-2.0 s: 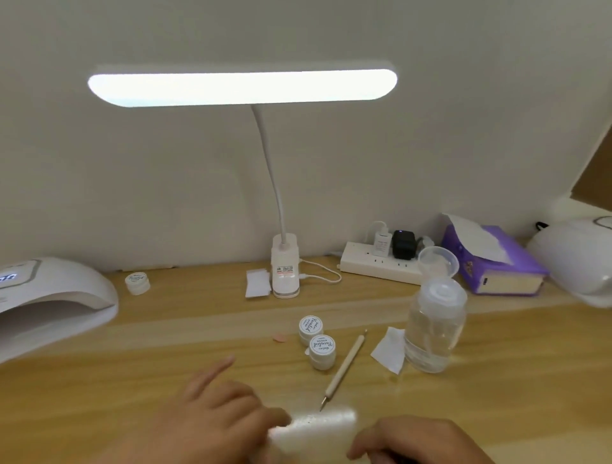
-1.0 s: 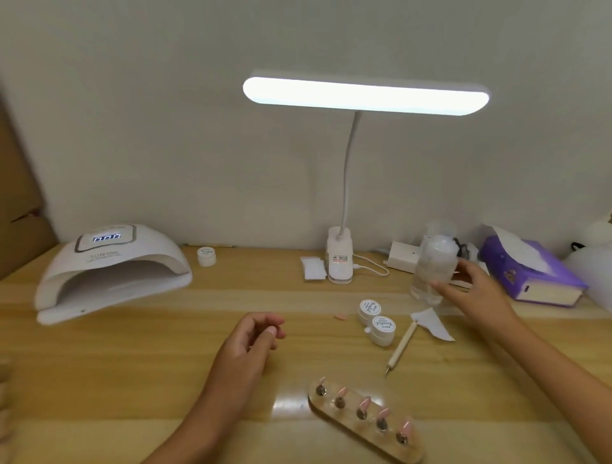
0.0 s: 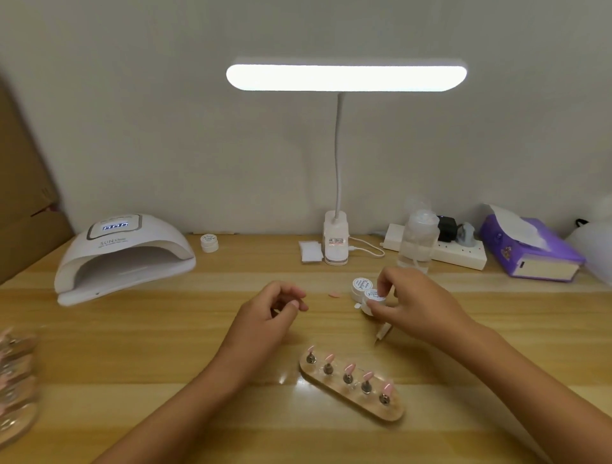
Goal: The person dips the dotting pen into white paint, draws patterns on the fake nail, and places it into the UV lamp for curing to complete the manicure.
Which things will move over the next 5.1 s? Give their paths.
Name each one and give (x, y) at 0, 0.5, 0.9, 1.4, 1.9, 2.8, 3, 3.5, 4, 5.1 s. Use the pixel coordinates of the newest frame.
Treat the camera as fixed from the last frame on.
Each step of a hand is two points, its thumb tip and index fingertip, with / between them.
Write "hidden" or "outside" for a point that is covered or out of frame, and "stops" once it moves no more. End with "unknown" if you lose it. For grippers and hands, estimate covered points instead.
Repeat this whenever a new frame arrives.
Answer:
small white paint jar: (373, 305) (348, 283) (347, 290) (358, 289) (359, 286) (342, 268) (334, 266) (330, 299) (325, 309) (325, 309)
white round jar lid: (374, 296) (340, 282) (340, 289) (366, 288) (366, 282) (387, 253) (393, 278) (385, 281) (381, 278) (381, 278)
cream dotting pen: (385, 329) (385, 329) (385, 329) (385, 329) (385, 329) (385, 329) (385, 329) (385, 329) (389, 325) (440, 285)
left hand: (296, 301)/(306, 294) (358, 302)/(339, 269) (347, 301)/(339, 279) (370, 314)/(355, 274) (375, 295)/(355, 295) (348, 281)/(349, 258) (342, 277)/(338, 260) (335, 308)/(330, 288) (308, 284)/(294, 255) (409, 303)/(408, 258)
right hand: (364, 301)/(378, 294) (355, 280)/(340, 277) (357, 287)/(345, 283) (359, 263)/(354, 277) (366, 257)/(368, 277) (391, 255)/(388, 243) (388, 283)/(392, 258) (386, 282)/(388, 262) (397, 317)/(375, 310) (427, 282)/(431, 287)

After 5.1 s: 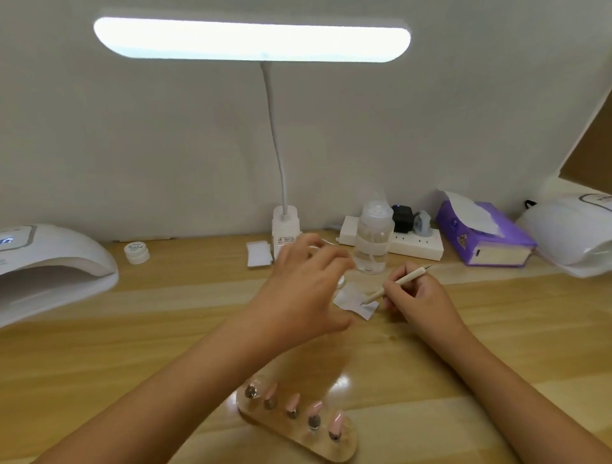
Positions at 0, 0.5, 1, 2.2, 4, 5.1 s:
cream dotting pen: (397, 284) (416, 282) (484, 271) (482, 255) (428, 245) (475, 243)
crumpled white wipe: (355, 301) (365, 293) (376, 267) (374, 282) stops
thin white rectangular wipe: hidden hidden hidden hidden (261, 255) (257, 203)
left hand: (361, 313)/(359, 259) (374, 292)/(368, 283) (371, 261)/(367, 263) (319, 277)/(314, 273) (273, 260)/(267, 248) (242, 193)/(246, 193)
right hand: (382, 282)/(386, 288) (389, 278)/(389, 282) (468, 257)/(461, 262) (446, 249)/(440, 242) (429, 258)/(415, 262) (431, 258)/(422, 263)

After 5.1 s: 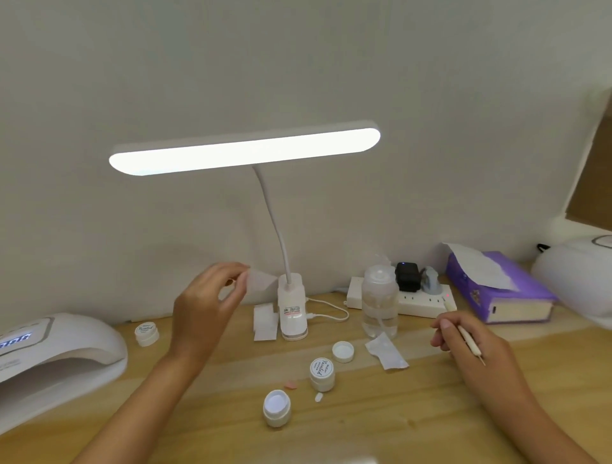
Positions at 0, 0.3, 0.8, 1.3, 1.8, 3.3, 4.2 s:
cream dotting pen: (466, 337) (467, 338) (470, 335) (486, 331) (485, 330) (471, 325) (446, 337)
thin white rectangular wipe: (258, 281) (380, 255) (383, 270) (367, 307) (360, 284) (386, 290) (403, 347)
left hand: (243, 273)/(247, 272) (370, 246)/(366, 254) (385, 290)/(387, 275) (370, 310)/(367, 319) (351, 273)/(366, 279) (387, 293)/(387, 308) (404, 342)/(400, 345)
right hand: (442, 324)/(432, 330) (443, 324)/(433, 330) (446, 321)/(437, 327) (473, 305)/(449, 307) (480, 306)/(456, 305) (486, 294)/(447, 315) (448, 307)/(415, 329)

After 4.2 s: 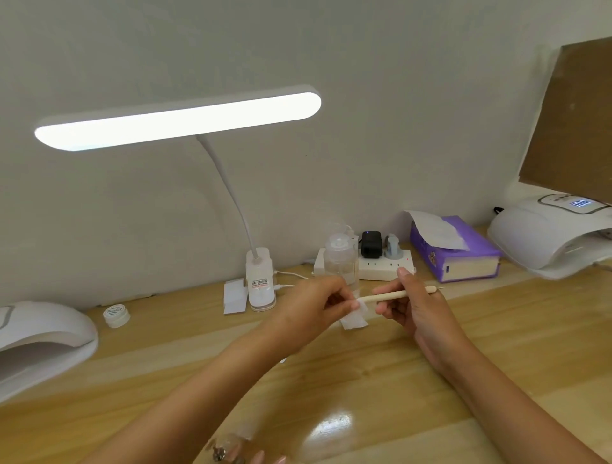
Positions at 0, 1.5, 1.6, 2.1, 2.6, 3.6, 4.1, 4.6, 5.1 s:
cream dotting pen: (396, 295) (381, 294) (383, 293) (384, 287) (387, 283) (387, 287) (378, 295) (391, 291) (339, 311)
thin white rectangular wipe: (357, 306) (331, 306) (332, 314) (333, 297) (321, 287) (344, 278) (273, 276) (194, 296) (194, 296)
oval wooden nail holder: outside outside outside outside outside outside outside outside (259, 456)
left hand: (358, 302)/(355, 305) (345, 284)/(347, 305) (348, 287)/(347, 310) (342, 274)/(344, 294) (319, 272)/(325, 271) (343, 286)/(346, 284) (260, 282)/(259, 313) (195, 458)/(212, 406) outside/(227, 438)
right hand: (398, 267)/(369, 289) (371, 295)/(354, 286) (371, 293)/(354, 286) (377, 286)/(359, 280) (383, 281)/(365, 270) (377, 284)/(360, 277) (376, 294)/(354, 293) (383, 279)/(373, 281) (331, 317)/(307, 318)

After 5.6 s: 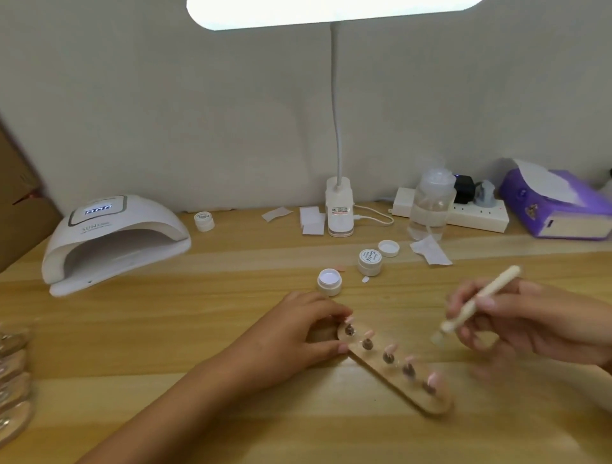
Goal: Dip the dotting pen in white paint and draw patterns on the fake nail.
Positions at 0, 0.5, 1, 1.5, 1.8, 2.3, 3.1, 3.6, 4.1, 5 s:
small white paint jar: (330, 282) (330, 282) (330, 282) (330, 282) (374, 308) (373, 301) stops
cream dotting pen: (480, 299) (478, 340) (428, 241) (438, 234) (442, 233) (410, 262) (397, 268) (395, 270) (398, 271) (461, 283)
oval wooden nail holder: (393, 365) (397, 385) (393, 378) stops
pink fake nail on metal stand: (349, 327) (383, 332) (379, 305) (304, 268) (340, 278) (347, 282) (347, 277) (348, 279) (348, 278) (351, 289)
left hand: (351, 347)/(357, 312) (383, 338)/(386, 329) (390, 316)/(388, 305) (305, 266)/(311, 267) (348, 285)/(350, 285) (354, 291)/(357, 284) (345, 288)/(352, 282) (344, 289)/(353, 284) (344, 288)/(356, 282) (360, 302)/(359, 292)
right hand: (455, 297)/(430, 303) (452, 310)/(424, 312) (420, 240)/(398, 238) (432, 239)/(410, 235) (433, 236)/(415, 236) (397, 268)/(391, 275) (384, 275)/(382, 283) (382, 279)/(380, 284) (384, 276)/(380, 282) (419, 271)/(437, 283)

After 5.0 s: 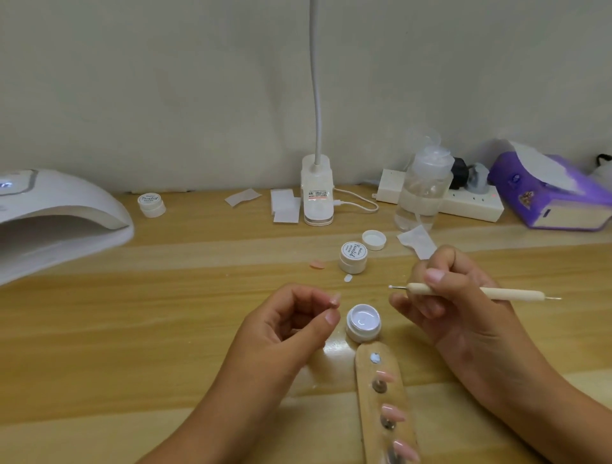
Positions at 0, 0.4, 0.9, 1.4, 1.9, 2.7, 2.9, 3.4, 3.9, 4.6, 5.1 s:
cream dotting pen: (475, 293) (460, 300) (454, 306) (454, 305) (452, 307) (454, 303) (454, 302) (451, 308) stops
pink fake nail on metal stand: (335, 301) (363, 328) (378, 343) (369, 332) stops
left hand: (347, 320)/(345, 305) (368, 349)/(361, 336) (381, 370)/(371, 355) (376, 358)/(366, 344) (375, 356)/(367, 344) (376, 361)/(369, 350) (378, 361)/(373, 351) (377, 359)/(368, 348) (375, 356)/(367, 346) stops
right hand: (420, 276)/(444, 292) (399, 281)/(436, 303) (401, 287)/(428, 310) (395, 291)/(427, 310) (391, 296)/(425, 313) (394, 288)/(429, 305) (401, 282)/(427, 303) (397, 297)/(430, 315) (388, 300)/(430, 316) (391, 297)/(426, 315) (386, 303)/(429, 315)

